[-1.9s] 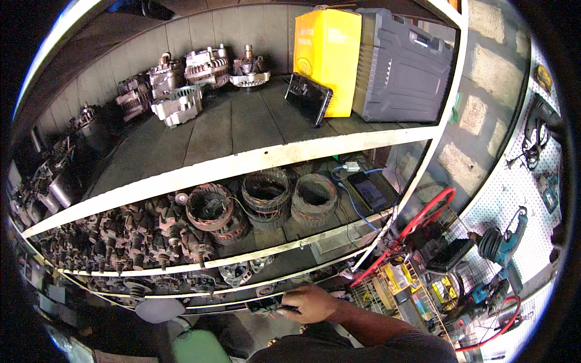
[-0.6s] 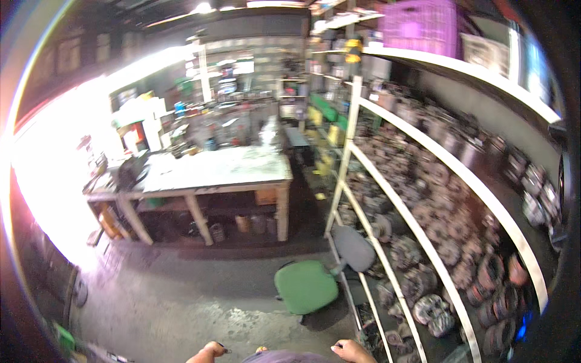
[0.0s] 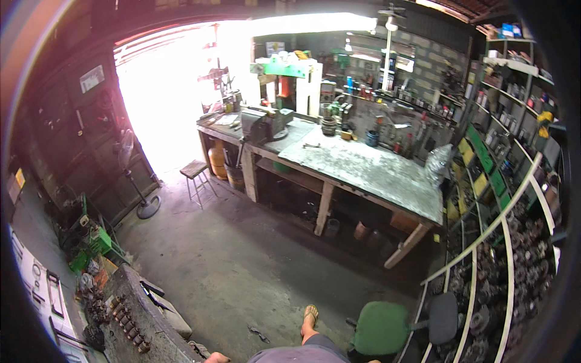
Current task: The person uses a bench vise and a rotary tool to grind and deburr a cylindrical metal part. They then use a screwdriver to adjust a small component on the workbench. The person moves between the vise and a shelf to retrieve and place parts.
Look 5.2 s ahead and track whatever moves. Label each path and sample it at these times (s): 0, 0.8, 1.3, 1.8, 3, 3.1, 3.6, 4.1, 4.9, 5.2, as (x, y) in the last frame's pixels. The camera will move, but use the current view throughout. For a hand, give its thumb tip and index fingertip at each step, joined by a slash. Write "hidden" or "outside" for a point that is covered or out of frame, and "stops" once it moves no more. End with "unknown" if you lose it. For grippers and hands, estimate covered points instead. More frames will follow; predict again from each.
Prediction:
dark sandpaper strip: (311, 146) (311, 146) (311, 146) (304, 145) (274, 120) (275, 122) stops
left hand: (233, 356)/(226, 356) (232, 294)/(228, 297) (224, 195)/(221, 195) (264, 163)/(263, 161) (272, 133)/(275, 138) (271, 135)/(276, 141) (273, 135)/(276, 139) (273, 139)/(274, 144) stops
right hand: (364, 355)/(365, 362) (309, 235)/(312, 238) (311, 163)/(313, 167) (308, 149)/(310, 149) (279, 116)/(283, 117) stops

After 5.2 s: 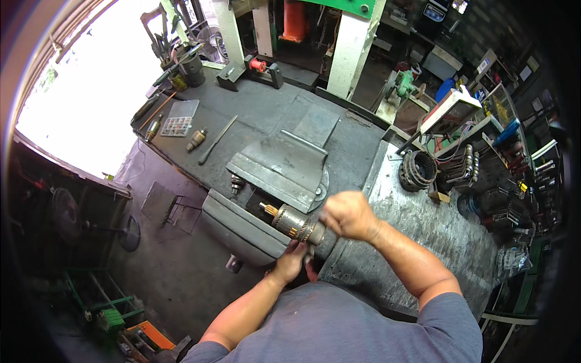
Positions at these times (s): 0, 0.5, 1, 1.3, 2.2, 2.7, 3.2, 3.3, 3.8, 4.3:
left hand: (305, 243)/(311, 251) (306, 242)/(313, 247) (307, 247)/(311, 239) (303, 243)/(306, 235) (298, 240)/(301, 229) (308, 241)/(315, 229) (306, 236)/(315, 239) (307, 238)/(314, 244) (298, 249)/(304, 262) (296, 242)/(304, 253)
right hand: (319, 213)/(336, 213) (318, 223)/(333, 222) (316, 214)/(334, 214) (315, 224)/(331, 220) (318, 225)/(327, 220) (320, 209)/(336, 208) (324, 219)/(339, 219) (322, 217)/(337, 216) (316, 211)/(328, 215) (315, 212)/(329, 215)

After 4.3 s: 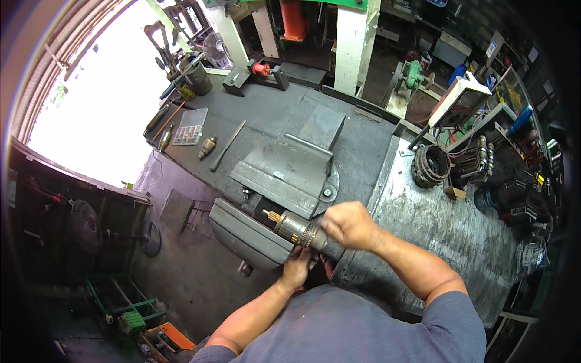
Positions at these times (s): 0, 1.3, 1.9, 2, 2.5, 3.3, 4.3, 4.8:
dark sandpaper strip: (320, 240) (331, 232) (321, 238) (330, 233) (326, 238) (326, 233) (331, 230) (339, 235)
left hand: (305, 245)/(315, 256) (321, 237)/(329, 236) (314, 239)/(319, 233) (319, 240)/(326, 239) (312, 243)/(320, 248) (311, 250)/(321, 261) (319, 236)/(328, 237) (322, 267)/(331, 277)
right hand: (322, 215)/(336, 218) (328, 217)/(342, 216) (325, 232)/(337, 228) (327, 212)/(342, 213) (325, 222)/(343, 221) (325, 213)/(341, 214) (334, 211)/(347, 210) (341, 195)/(354, 199)

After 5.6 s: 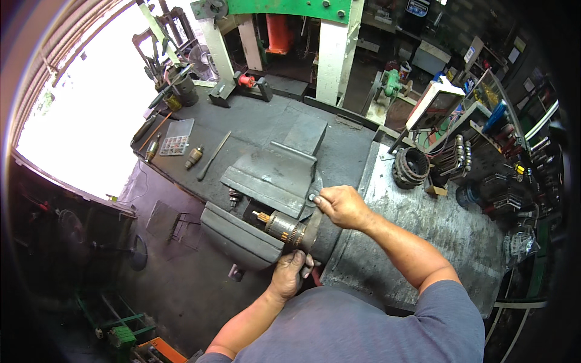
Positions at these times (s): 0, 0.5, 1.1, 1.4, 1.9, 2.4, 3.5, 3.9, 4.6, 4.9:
dark sandpaper strip: (310, 230) (296, 241) (294, 232) (296, 230) (305, 240) (319, 222) hidden hidden hidden (372, 231)
motor armature with copper commutator: (285, 229) (285, 229) (285, 229) (285, 229) (285, 229) (285, 229) (284, 229) (286, 231) (325, 352) outside
steel vise handle: (235, 271) (235, 271) (235, 271) (235, 271) (235, 271) (235, 271) (232, 255) (287, 295) (240, 279) (240, 279)
left hand: (298, 253)/(309, 262) (297, 244)/(301, 245) (288, 243)/(295, 250) (290, 242)/(296, 246) (306, 250)/(307, 251) (309, 250)/(317, 262) (243, 255)/(243, 246) (250, 279)/(273, 272) (333, 346)/(319, 307) outside/(368, 361)
right hand: (311, 201)/(323, 205) (304, 222)/(318, 220) (302, 217)/(316, 215) (303, 208)/(318, 210) (305, 222)/(319, 220) (328, 189)/(337, 194) (302, 211)/(298, 226) (299, 215)/(291, 224) (399, 286)/(360, 260) (357, 291)/(346, 273)

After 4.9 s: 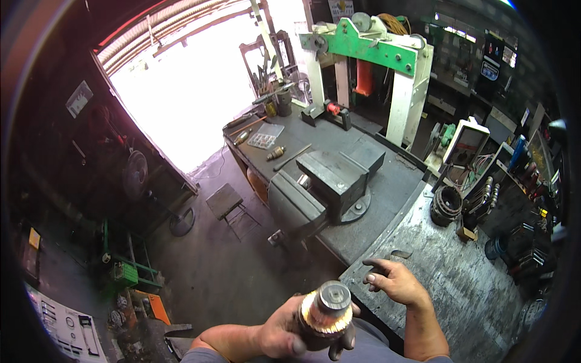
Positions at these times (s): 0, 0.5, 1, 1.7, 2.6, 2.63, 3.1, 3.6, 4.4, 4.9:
motor armature with copper commutator: (325, 316) (302, 268) (228, 282) outside outside outside outside outside stops
left hand: (282, 343)/(353, 303) (284, 266)/(318, 254) (233, 283)/(242, 269) (188, 362)/(190, 358) outside outside outside outside outside outside
right hand: (367, 276)/(364, 263) (350, 282)/(348, 269) (325, 297)/(321, 287) (202, 331)/(199, 323) (198, 311)/(199, 306) (199, 311)/(199, 306) (218, 327)/(220, 321) (186, 350)/(191, 344) (195, 343)/(198, 337) (199, 340)/(204, 333)

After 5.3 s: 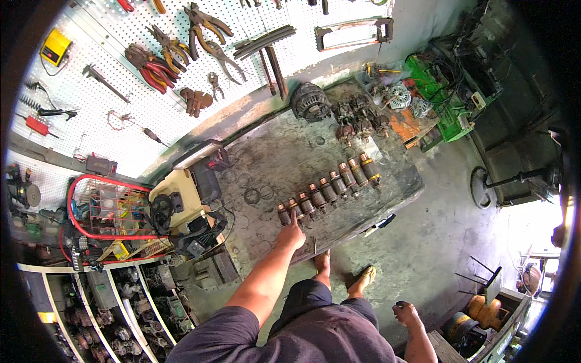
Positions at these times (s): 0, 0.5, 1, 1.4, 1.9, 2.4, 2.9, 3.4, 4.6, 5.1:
left hand: (298, 235)/(289, 212) (302, 231)/(298, 207) (300, 230)/(305, 205) (305, 238)/(301, 220) (279, 314)/(273, 314) (322, 314)/(312, 307) (367, 255)/(355, 246) (465, 220)/(464, 214) (498, 275)/(494, 272) (520, 288)/(517, 283)
right hand: (394, 307)/(397, 304) (394, 307)/(398, 304) (394, 307)/(397, 305) (393, 307)/(395, 306) (408, 281)/(409, 279) (421, 330)/(420, 331) (394, 343)/(390, 343) (413, 330)/(406, 333) (497, 309)/(489, 308) (496, 311)/(490, 309)

